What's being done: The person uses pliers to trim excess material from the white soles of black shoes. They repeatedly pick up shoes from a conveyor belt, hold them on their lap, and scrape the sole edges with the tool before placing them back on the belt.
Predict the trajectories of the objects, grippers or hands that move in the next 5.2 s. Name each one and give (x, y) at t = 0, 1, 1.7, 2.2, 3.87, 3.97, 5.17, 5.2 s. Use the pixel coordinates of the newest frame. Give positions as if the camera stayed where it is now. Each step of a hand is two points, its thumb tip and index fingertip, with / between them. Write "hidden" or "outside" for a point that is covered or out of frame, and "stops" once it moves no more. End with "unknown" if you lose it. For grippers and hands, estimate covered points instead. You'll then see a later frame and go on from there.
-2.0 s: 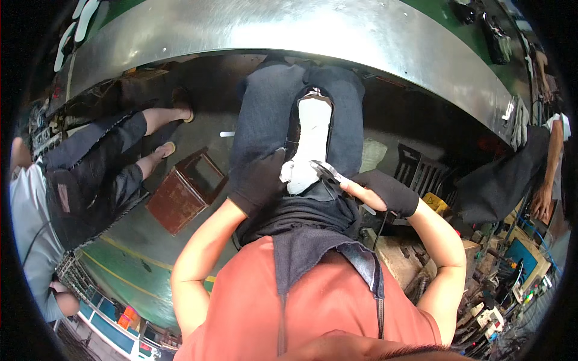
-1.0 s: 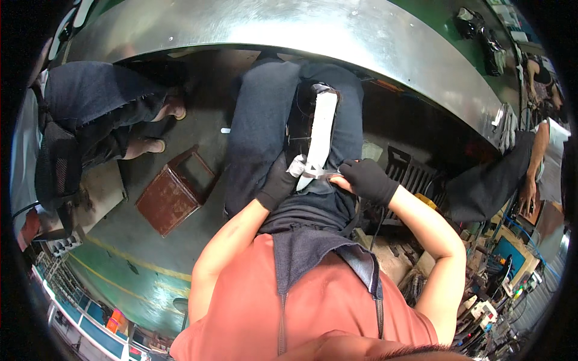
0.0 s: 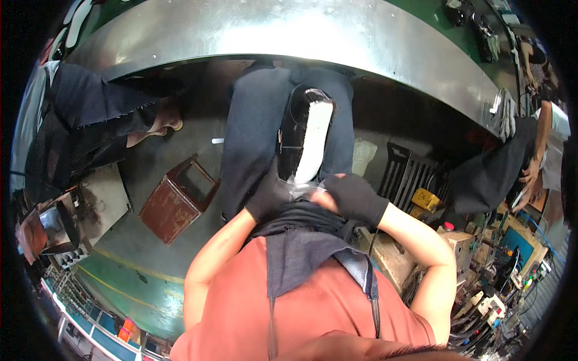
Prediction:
metal pliers: (305, 189) (308, 165) (322, 154) (285, 209) (328, 168) (331, 169) (354, 130) (353, 124)
black shoe with white sole: (308, 137) (303, 133) (307, 131) (310, 131) outside (454, 14) stops
black shoe with white sole: hidden hidden hidden hidden outside outside (300, 127) (301, 131)
left hand: (306, 189)/(292, 149) (273, 148)/(283, 135) (274, 119)/(303, 120) (304, 145)/(297, 116) (430, 6)/outside (423, 19)/(421, 5) (295, 130)/(297, 99) (298, 143)/(295, 104)
right hand: (318, 206)/(331, 196) (322, 173)/(337, 170) (336, 163)/(339, 173) (300, 219)/(313, 204) (337, 177)/(326, 191) (338, 177)/(327, 191) (354, 146)/(334, 153) (352, 140)/(335, 144)

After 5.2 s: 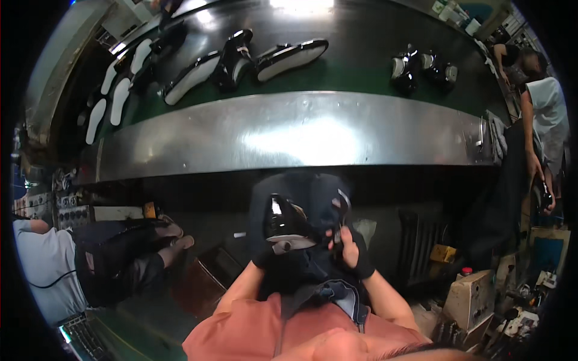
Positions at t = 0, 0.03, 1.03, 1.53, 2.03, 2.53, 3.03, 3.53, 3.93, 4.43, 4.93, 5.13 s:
metal pliers: (341, 215) (339, 210) (315, 232) (312, 243) (313, 227) (311, 234) (303, 229) (312, 234) (319, 249) (326, 264) (321, 217) (318, 236)
black shoe with white sole: (287, 224) (288, 226) (292, 216) (291, 218) (289, 218) (295, 224) (297, 218) (297, 227) (291, 257) (299, 244) (303, 226) (306, 227)
left hand: (286, 226)/(289, 200) (289, 234)/(287, 205) (279, 191)/(301, 193) (273, 193)/(298, 198) (274, 191)/(297, 192) (286, 198)/(308, 201) (281, 207)/(307, 203) (282, 213)/(307, 208) (290, 253)/(286, 229) (269, 224)/(293, 218) (300, 235)/(288, 219) (296, 248)/(292, 230)
right hand: (342, 228)/(329, 236) (338, 225)/(328, 229) (322, 242)/(305, 246) (323, 237)/(308, 258) (323, 235)/(316, 252) (319, 242)/(311, 252) (303, 240)/(302, 237) (314, 249)/(313, 252) (321, 295)/(318, 284) (323, 277)/(322, 270) (324, 225)/(322, 234) (325, 243)/(329, 253)

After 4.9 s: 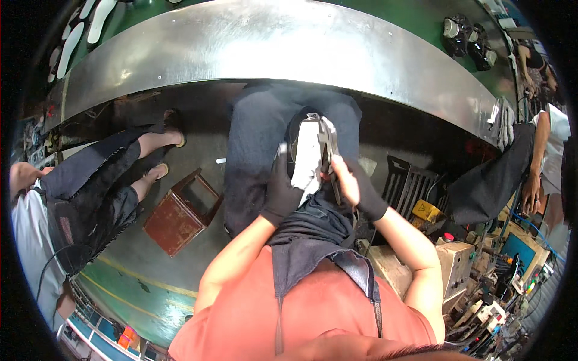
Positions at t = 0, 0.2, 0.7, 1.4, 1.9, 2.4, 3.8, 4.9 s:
metal pliers: (329, 149) (322, 171) (344, 168) (331, 202) (302, 238) (354, 195) (328, 175) (348, 184)
black shoe with white sole: (307, 158) (309, 159) (311, 154) (310, 157) (313, 159) (295, 157) (315, 148) (317, 149)
left hand: (300, 168)/(287, 147) (293, 183)/(289, 161) (310, 152)/(288, 132) (298, 187)/(293, 174) (310, 210)/(291, 168) (302, 158)/(277, 122) (290, 137)/(318, 143) (309, 146)/(310, 133)
right hand: (333, 160)/(325, 169) (331, 181)/(331, 193) (359, 178)/(375, 178) (343, 216)/(348, 219) (316, 242)/(328, 228) (360, 213)/(363, 218) (343, 183)/(342, 192) (360, 199)/(366, 200)

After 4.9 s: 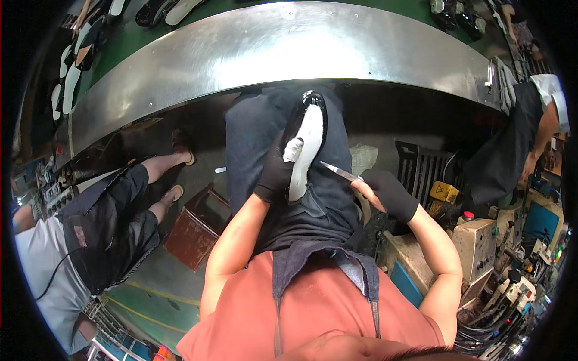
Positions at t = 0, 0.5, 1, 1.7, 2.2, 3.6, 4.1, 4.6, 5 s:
metal pliers: (341, 173) (291, 219) (343, 171) (339, 166) (342, 161) (305, 148) (309, 152) (306, 154) (311, 154)
black shoe with white sole: (306, 144) (304, 148) (302, 145) outside stops
black shoe with white sole: hidden hidden outside outside outside (288, 147) stops
left hand: (297, 143)/(298, 130) (309, 177)/(298, 137) (304, 167)/(292, 135) outside (293, 9)/(291, 2) (274, 108)/(299, 111) (268, 108)/(300, 112) (261, 112)/(299, 116) (281, 116)/(307, 121)
right hand: (356, 186)/(364, 187) (303, 212)/(315, 193) (345, 182)/(338, 196) (345, 178)/(332, 188) (347, 168)/(331, 177) (307, 165)/(306, 168) (319, 155)/(302, 173) (312, 166)/(304, 174) (313, 167)/(310, 177)

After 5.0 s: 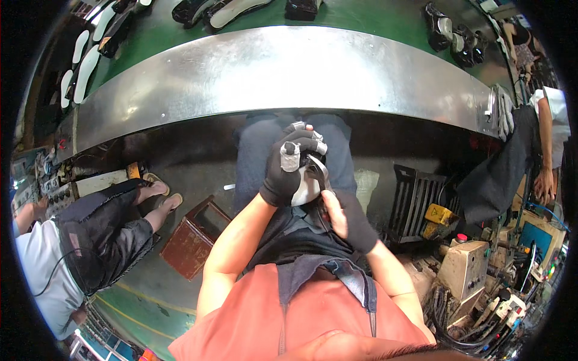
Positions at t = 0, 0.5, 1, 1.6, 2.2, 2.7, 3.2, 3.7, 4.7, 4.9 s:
metal pliers: (321, 180) hidden hidden (325, 166) (333, 174) (330, 176) (321, 181) (302, 195) (332, 207) (339, 202)
black shoe with white sole: (306, 176) (304, 227) (307, 232) (307, 181) (307, 177) (309, 180) (310, 177) (308, 173) (313, 180) (314, 187)
left hand: (300, 146)/(321, 151) (261, 216)/(313, 204) (271, 215)/(314, 209) (302, 172)/(287, 155) (295, 160)/(290, 151) (296, 157)/(296, 153) (289, 177)/(295, 170) (314, 178)/(282, 153) (315, 224)/(296, 196) (307, 234)/(286, 202)
right hand: (322, 193)/(318, 202) (319, 258)/(319, 247) (320, 262)/(319, 250) (333, 169)/(323, 188) (341, 185)/(335, 193) (343, 188)/(351, 193) (331, 192)/(347, 188) (321, 210)/(339, 198) (333, 213)/(336, 213) (342, 212)/(340, 224)

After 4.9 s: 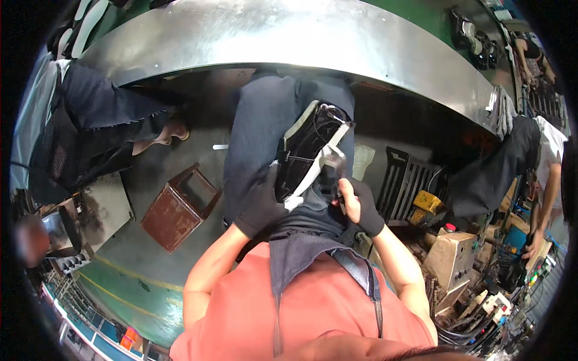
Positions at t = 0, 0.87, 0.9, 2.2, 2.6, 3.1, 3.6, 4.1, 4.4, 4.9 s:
metal pliers: (337, 170) (310, 169) (311, 165) (341, 167) (343, 169) (341, 168) (339, 169) (346, 168) (344, 164) (317, 142)
black shoe with white sole: (312, 152) (306, 136) (303, 134) (300, 140) (398, 0) (456, 24) stops
black shoe with white sole: outside outside outside outside outside outside outside (281, 101) (299, 134) (306, 137)
left hand: (300, 201)/(280, 166) (286, 160)/(296, 142) (284, 155)/(297, 140) (310, 169)/(293, 126) outside outside outside (240, 74)/(234, 52) (315, 118)/(315, 100) (298, 84)/(325, 107)
right hand: (340, 181)/(335, 194) (323, 178)/(338, 176) (324, 174)/(339, 173) (347, 179)/(343, 191) (343, 181)/(337, 193) (347, 180)/(341, 194) (345, 181)/(338, 194) (349, 177)/(341, 192) (346, 176)/(340, 192) (329, 151)/(307, 164)

